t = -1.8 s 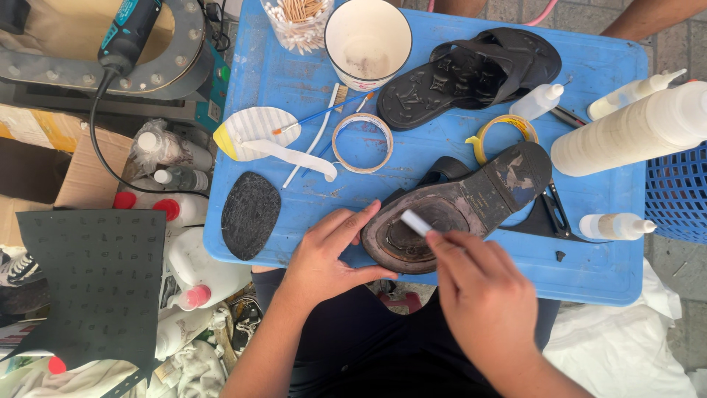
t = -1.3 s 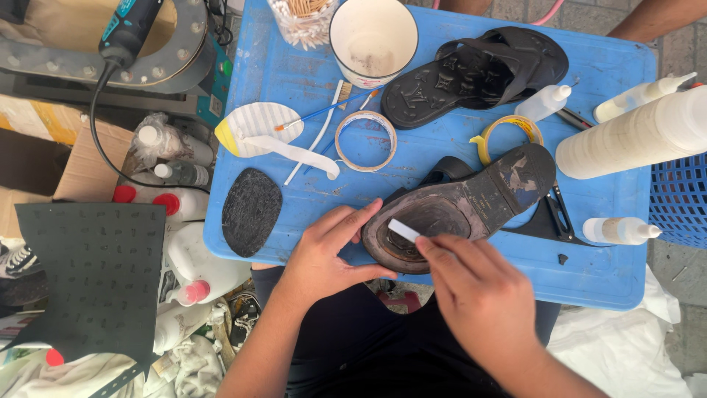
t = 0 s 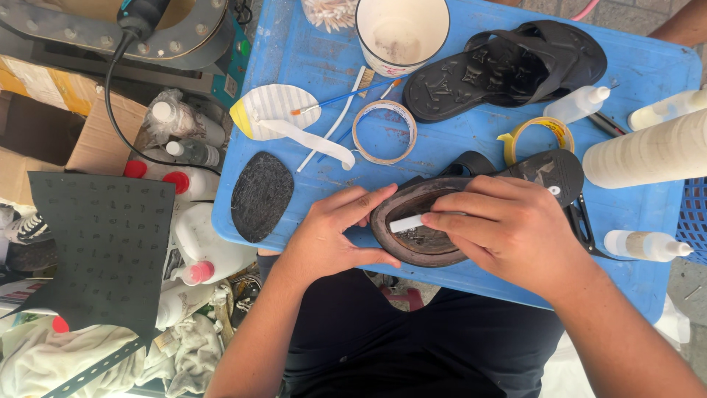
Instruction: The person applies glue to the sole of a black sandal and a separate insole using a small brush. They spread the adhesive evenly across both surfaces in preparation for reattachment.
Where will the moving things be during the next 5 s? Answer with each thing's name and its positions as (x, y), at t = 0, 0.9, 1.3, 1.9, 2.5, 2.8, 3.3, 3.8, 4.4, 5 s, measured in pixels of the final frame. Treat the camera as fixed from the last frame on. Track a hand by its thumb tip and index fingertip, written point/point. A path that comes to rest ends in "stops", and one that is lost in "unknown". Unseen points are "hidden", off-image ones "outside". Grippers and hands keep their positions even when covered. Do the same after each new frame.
white toothbrush with black bristles: (418, 221) (433, 224) (444, 230) (464, 212) (474, 225) (460, 220) (423, 227) (482, 217) (467, 234) (472, 215)
right hand: (448, 231)/(432, 219) (458, 235)/(445, 224) (471, 239)/(458, 229) (486, 229)/(476, 217) (488, 241)/(480, 228) (471, 243)/(464, 224) (457, 251)/(441, 224) (502, 239)/(492, 223) (482, 244)/(476, 232) (488, 230)/(486, 214)

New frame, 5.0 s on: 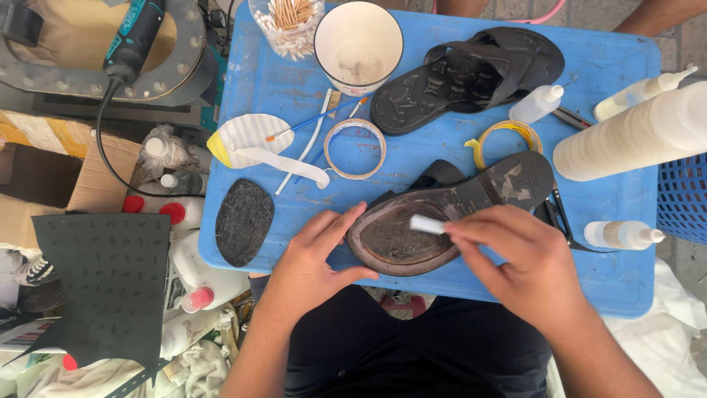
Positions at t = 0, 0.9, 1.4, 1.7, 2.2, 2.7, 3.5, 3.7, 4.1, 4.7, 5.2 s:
black sandal with worn brown sole: (451, 210) (472, 212) (412, 159) (385, 139) (378, 146) (371, 150) stops
white toothbrush with black bristles: (440, 227) (546, 229) (534, 228) (520, 214) (505, 211) (503, 208) (560, 238) (621, 248) outside (658, 193) (587, 248)
black oval sole insert: (244, 222) (244, 222) (244, 222) (244, 222) (244, 222) (237, 227) (228, 233) (302, 283) (419, 261) (420, 244) (432, 240)
large white squeeze bottle of glue: (634, 135) (634, 135) (634, 135) (634, 135) (634, 135) (634, 135) (634, 135) (634, 135) (634, 135) (634, 135) (656, 158)
left hand: (377, 281)/(362, 201) (453, 270)/(484, 174) (393, 238)/(396, 112) (370, 206)/(380, 82) (370, 209)/(356, 99) (327, 234)/(274, 132) (266, 250)/(191, 185) (320, 281)/(273, 213) (408, 241)/(418, 230) (382, 213)/(419, 198) (389, 206)/(433, 186)
right hand: (457, 240)/(452, 225) (544, 241)/(540, 228) (539, 245)/(534, 228) (520, 227)/(513, 213) (502, 223)/(496, 207) (500, 223)/(494, 203) (516, 223)/(517, 239) (610, 220)/(567, 237) outside outside/(666, 115) outside/(654, 140)

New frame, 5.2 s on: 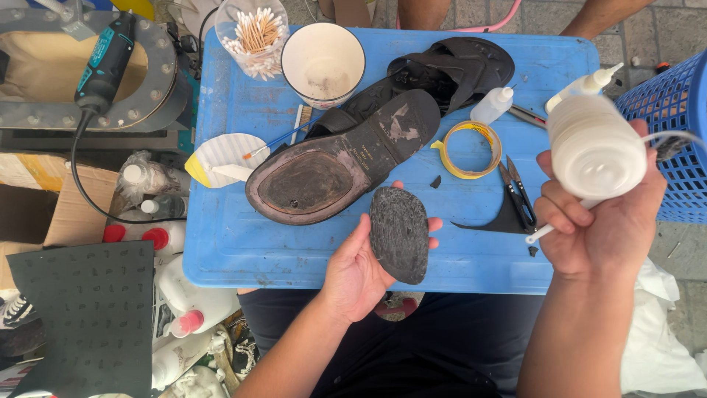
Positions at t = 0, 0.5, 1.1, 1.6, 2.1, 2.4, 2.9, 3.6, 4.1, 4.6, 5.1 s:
white toothbrush with black bristles: (544, 231) (585, 195) (534, 216) (527, 218) (543, 215) (553, 221) (560, 246) (559, 262) (577, 249) (568, 241) (499, 234)
black oval sole insert: (399, 234) (410, 244) (409, 243) (408, 244) (404, 238) (400, 234) (399, 228) (400, 244) stops
large white squeeze bottle of glue: (594, 146) (572, 151) (531, 160) (525, 160) (543, 156) (553, 161) (559, 189) (527, 201) (549, 191) (557, 189) (543, 152)
left hand: (361, 208)/(401, 186) (371, 217)/(415, 201) (375, 226)/(414, 206) (375, 226)/(415, 213) (368, 221)/(403, 195) (360, 216)/(398, 190) (354, 213)/(389, 185) (371, 223)/(405, 196) (367, 226)/(404, 202) stops
right hand: (649, 143)/(587, 129) (519, 200)/(517, 183) (475, 219)/(497, 174) (464, 221)/(493, 175) (479, 214)/(506, 172) (489, 217)/(517, 177) (492, 243)/(530, 197) (462, 255)/(501, 207) (483, 244)/(514, 203) (506, 237)/(522, 199) (612, 150)/(529, 142)

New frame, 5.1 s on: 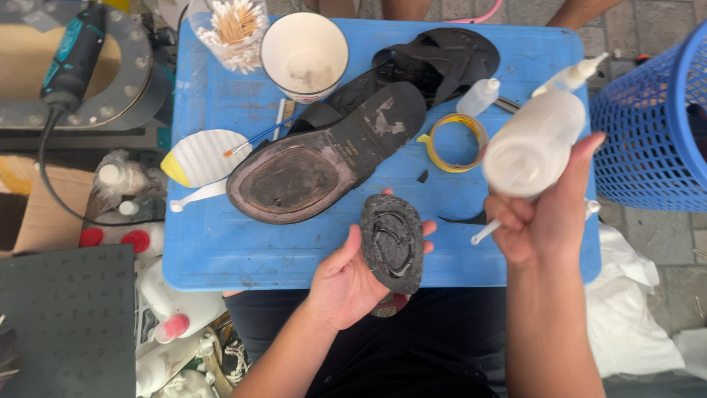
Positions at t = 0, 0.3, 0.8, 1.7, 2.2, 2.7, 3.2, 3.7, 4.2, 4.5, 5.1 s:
white toothbrush with black bristles: (489, 228) (528, 189) (531, 171) (446, 232) (422, 219) (415, 226) (427, 224) (443, 212) (433, 206) (441, 213) (446, 245)
black oval sole insert: (392, 243) (385, 245) (381, 245) (381, 245) (384, 250) (383, 251) (381, 243) (377, 236) (383, 240) (378, 236) (372, 233)
large white squeeze bottle of glue: (534, 144) (557, 120) (562, 105) stops
left hand: (352, 222)/(392, 192) (346, 222)/(383, 194) (338, 220)/(380, 191) (338, 219)/(381, 190) (338, 223)/(384, 196) (337, 226)/(382, 197) (336, 232)/(369, 202) (336, 242)/(365, 220) (344, 245)/(372, 230) (338, 243)/(366, 222) (328, 245)/(360, 216)
right hand: (602, 140)/(519, 133) (591, 114)/(535, 103) (601, 106)/(510, 115) (462, 233)/(469, 225) (434, 231)/(434, 216) (430, 237)/(429, 220) (435, 234)/(436, 219) (447, 231)/(449, 216) (435, 229)/(436, 212) (445, 230)/(447, 215) (424, 264)/(428, 242)

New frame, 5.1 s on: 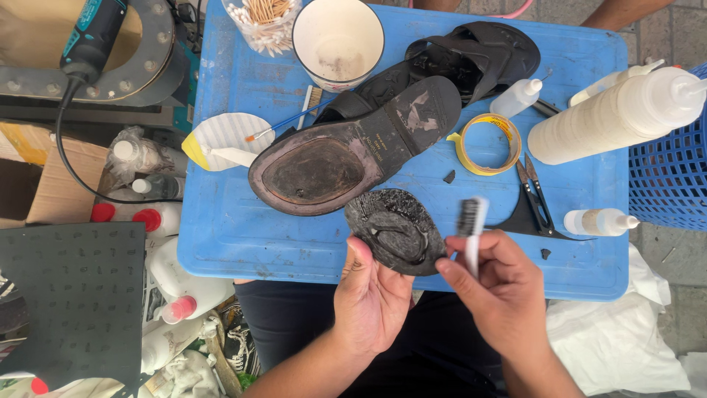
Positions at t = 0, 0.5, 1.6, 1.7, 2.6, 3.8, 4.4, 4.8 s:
white toothbrush with black bristles: (472, 250) (474, 222) (452, 237) (441, 240) (458, 235) (468, 226) (466, 237) (462, 226)
black oval sole insert: (395, 231) (411, 257) (398, 248) (397, 249) (388, 241) (380, 238) (396, 241) (408, 251)
left hand: (350, 241)/(384, 213) (328, 222)/(422, 214) (344, 236)/(399, 204) (345, 237)/(400, 204) (337, 229)/(392, 199) (327, 235)/(380, 192) (350, 258)/(381, 200) (335, 224)/(405, 202)
right hand: (447, 267)/(453, 245) (459, 243)/(450, 225) (462, 251)/(467, 233) (455, 258)/(458, 239) (471, 249)/(476, 232) (471, 240)/(478, 225) (435, 253)/(445, 234) (445, 249)/(439, 225)

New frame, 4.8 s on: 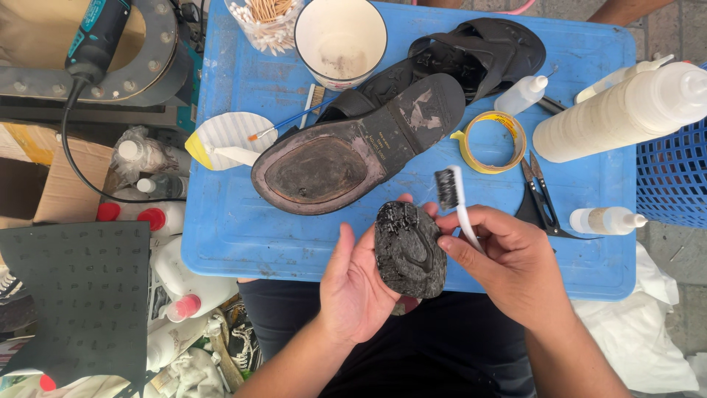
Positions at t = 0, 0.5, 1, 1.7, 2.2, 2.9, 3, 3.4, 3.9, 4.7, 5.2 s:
white toothbrush with black bristles: (465, 223) (452, 236) (438, 242) (440, 247) (456, 232) (445, 265) (437, 262) (452, 252) (463, 238) (460, 193) (459, 219)
black oval sole insert: (410, 249) (397, 250) (397, 252) (391, 243) (388, 246) (377, 236) (372, 237) (365, 232) (378, 238) (405, 246) (396, 240)
left hand: (337, 221)/(408, 199) (343, 222)/(396, 194) (343, 226)/(395, 193) (333, 224)/(379, 184) (327, 233)/(361, 184) (318, 241)/(335, 185) (315, 241)/(333, 186) (307, 241)/(321, 185) (322, 245)/(342, 192) (354, 221)/(419, 202) (353, 222)/(404, 192)
right hand: (448, 246)/(442, 223) (461, 250)/(455, 222) (454, 260)/(453, 236) (451, 262)/(454, 240) (458, 253)/(463, 234) (454, 277)/(462, 260) (448, 277)/(454, 261) (457, 272)/(463, 260) (440, 252)/(437, 238) (458, 213)/(448, 194) (464, 235)/(465, 209)

